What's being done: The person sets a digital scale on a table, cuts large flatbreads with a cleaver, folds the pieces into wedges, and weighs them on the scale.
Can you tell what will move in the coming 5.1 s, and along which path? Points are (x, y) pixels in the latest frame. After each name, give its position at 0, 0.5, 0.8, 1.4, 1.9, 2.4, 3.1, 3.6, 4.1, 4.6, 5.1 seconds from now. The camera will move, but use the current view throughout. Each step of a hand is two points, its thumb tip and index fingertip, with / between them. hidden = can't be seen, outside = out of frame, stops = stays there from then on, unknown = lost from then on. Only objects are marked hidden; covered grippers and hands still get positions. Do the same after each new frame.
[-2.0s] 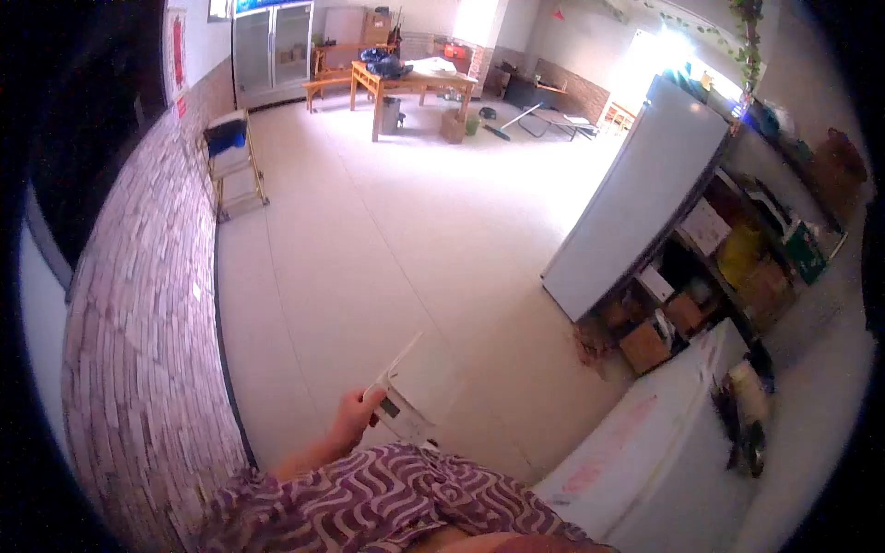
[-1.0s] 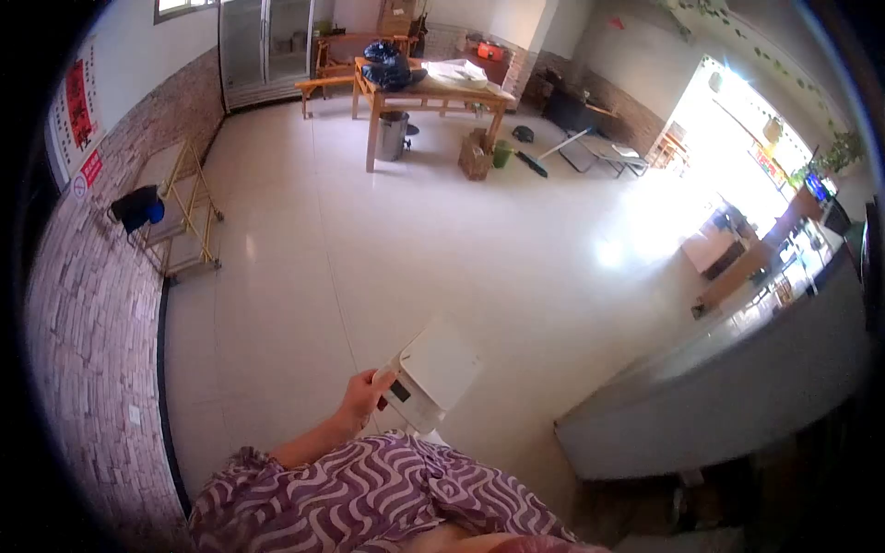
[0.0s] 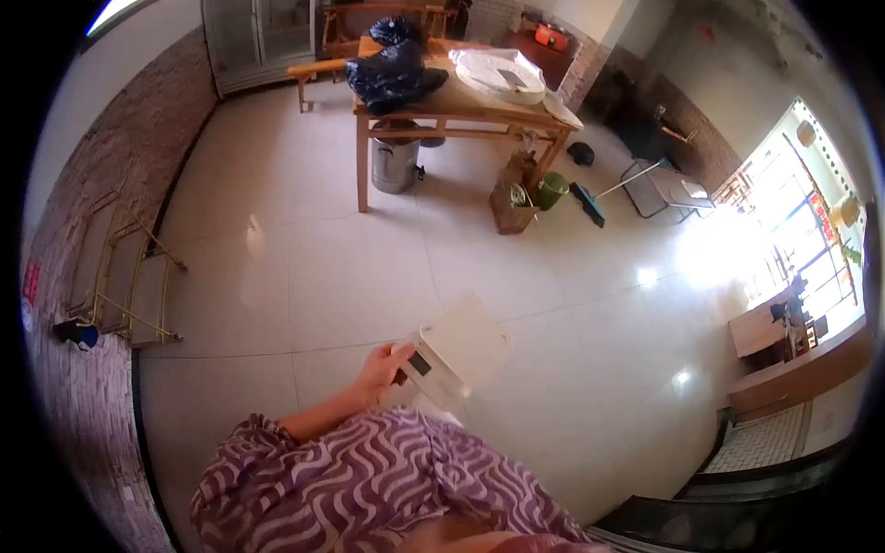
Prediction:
white digital kitchen scale: (451, 354) (421, 196) (442, 127) (449, 72) (437, 58) (437, 62) (434, 44) stops
large black plastic bag: (394, 79) (394, 79) (394, 79) (394, 79) (394, 79) (394, 79) (396, 74) (383, 82) (384, 66) (379, 68) (372, 70)
left hand: (411, 344)/(412, 355) (392, 207)/(395, 217) (418, 130)/(421, 138) (429, 74)/(432, 79) (427, 57)/(428, 63) (431, 63)/(430, 69) (383, 89)/(367, 73) (382, 94)/(363, 81) (380, 77)/(366, 63) (370, 76)/(368, 67) (474, 56)/(476, 51)
right hand: (494, 462)/(494, 462) (499, 239)/(498, 241) (481, 214)/(480, 214) (481, 83)/(481, 76) (471, 82)/(473, 76) (470, 87)/(472, 79) (432, 71)/(436, 63) (404, 90)/(405, 92) (401, 70)/(399, 73) (468, 82)/(474, 77) (516, 77)/(519, 80)

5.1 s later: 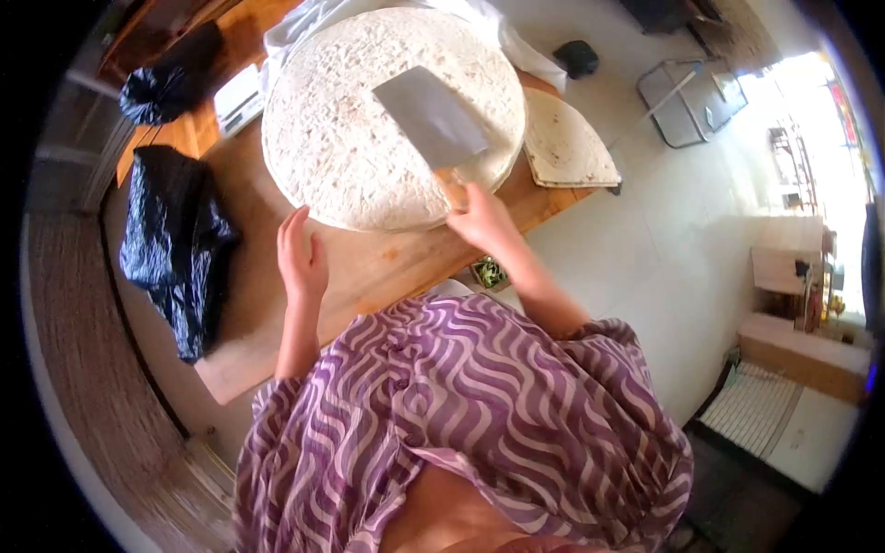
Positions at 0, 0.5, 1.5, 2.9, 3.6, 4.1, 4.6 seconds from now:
white digital kitchen scale: (239, 100) (239, 100) (239, 100) (239, 100) (250, 86) (239, 73) (273, 235)
cleaver with wooden handle: (434, 127) (589, 142) (592, 129) stops
left hand: (312, 235)/(305, 210) (332, 216)/(306, 198) (320, 224)/(323, 214) (330, 212)/(320, 199) (238, 111)/(243, 117) (236, 102)/(244, 109) (285, 283)/(293, 286)
right hand: (456, 213)/(467, 196) (573, 198)/(581, 191) (345, 226)/(326, 195) (366, 202)/(355, 181) (372, 159)/(362, 133) (386, 144)/(376, 117) (382, 155)/(372, 129)

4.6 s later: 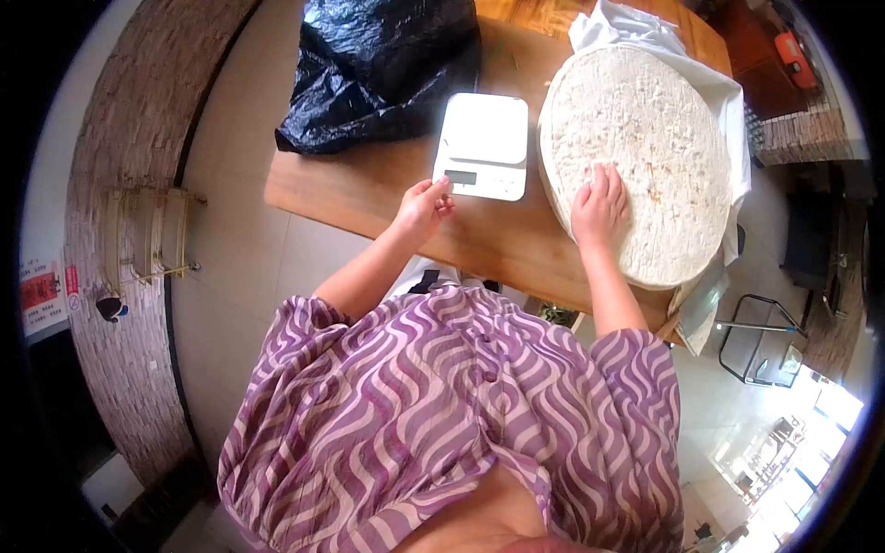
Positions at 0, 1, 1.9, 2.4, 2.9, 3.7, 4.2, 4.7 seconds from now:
white digital kitchen scale: (483, 145) (374, 149) stops
large black plastic bag: (380, 62) (386, 60) (350, 63) stops
cleaver with wooden handle: (698, 308) (698, 308) (698, 308) (698, 308) (698, 308) (690, 292) (695, 303) (429, 137)
left hand: (445, 176)/(445, 182) (357, 81)/(357, 77) (359, 204)/(359, 184) (362, 201)/(364, 180) (370, 201)/(373, 178) (314, 201)/(306, 186) (307, 188)/(308, 170) (307, 199)/(309, 184)
right hand: (590, 185)/(602, 165) (453, 187)/(470, 163) (425, 224)/(413, 200) (433, 225)/(425, 196) (432, 218)/(421, 190) (649, 304)/(674, 306) (648, 317)/(656, 321) (496, 225)/(499, 208)

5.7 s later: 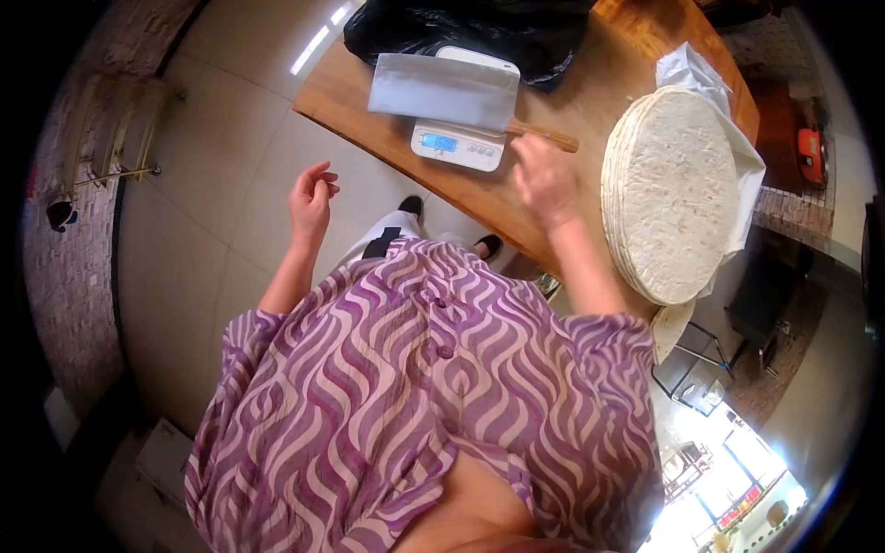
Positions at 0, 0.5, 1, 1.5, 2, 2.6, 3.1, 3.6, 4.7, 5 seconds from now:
large round flatbread: (675, 194) (675, 194) (675, 194) (675, 194) (696, 212) (746, 244) (736, 270) (722, 238) (718, 219) (744, 259)
left hand: (323, 179)/(328, 164) (377, 99)/(378, 86) (368, 103)/(363, 87) (348, 121)/(347, 102) (538, 185)/(554, 176) (690, 247)/(720, 225) (708, 195)/(711, 167) (719, 271)/(730, 252) (694, 173)/(682, 163) (735, 294)/(755, 275)
right hand: (519, 167)/(520, 138) (495, 196)/(502, 158) (493, 191)/(493, 156) (500, 192)/(499, 164) (640, 286)/(668, 265) (728, 309)/(732, 306) (781, 300)/(774, 299) (732, 330)/(741, 337) (712, 253)/(729, 239) (701, 285)/(707, 270)

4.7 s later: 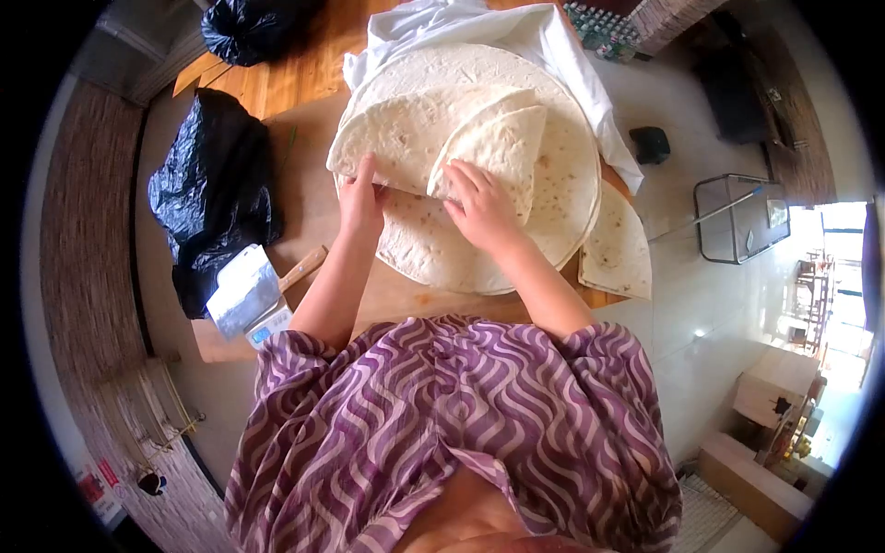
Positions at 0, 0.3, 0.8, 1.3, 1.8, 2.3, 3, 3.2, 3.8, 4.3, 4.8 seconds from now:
large round flatbread: (456, 145) (500, 152) (489, 149) (399, 127) (330, 236) (311, 188) (235, 266) (216, 293) (253, 245) (316, 153) (347, 171)
left hand: (373, 160)/(371, 158) (509, 207)/(511, 163) (493, 241)/(498, 177) (381, 155)/(348, 144) (262, 304)/(270, 278) (257, 233)/(262, 227) (195, 330)/(195, 298) (195, 360)/(188, 331) (201, 307)/(201, 277) (248, 191)/(263, 182) (292, 189)/(292, 202)
right hand: (449, 200)/(449, 168) (475, 233)/(468, 214) (546, 175)/(536, 179) (447, 131)/(435, 123) (396, 214)/(356, 211) (371, 147)/(347, 161) (419, 250)/(392, 226) (418, 241)/(386, 225) (339, 122)/(348, 107) (372, 94)/(367, 96) (397, 146)/(398, 146)

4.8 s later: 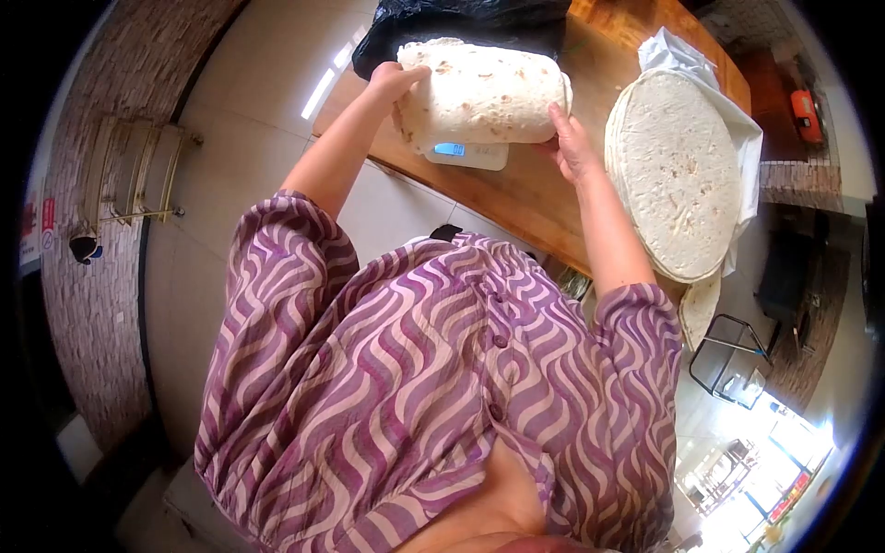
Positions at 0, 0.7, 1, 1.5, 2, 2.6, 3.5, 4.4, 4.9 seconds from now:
large round flatbread: (481, 94) (480, 97) (480, 97) (480, 97) (480, 105) (556, 34) (612, 120) (586, 121) (593, 110)
left hand: (427, 72)/(412, 84) (383, 62)/(366, 71) (374, 69)/(367, 80) (384, 68)/(376, 78) (405, 93)/(409, 95) (437, 40)/(439, 12) (565, 121)/(567, 99) (605, 97)/(597, 101) (560, 13)/outside
right hand: (552, 103)/(541, 106) (597, 160)/(581, 162) (594, 178)/(579, 179) (602, 167)/(586, 169) (555, 89)/(544, 98) (667, 68)/(673, 32) (673, 203)/(657, 195) (567, 149)/(615, 121) (663, 176)/(666, 165)

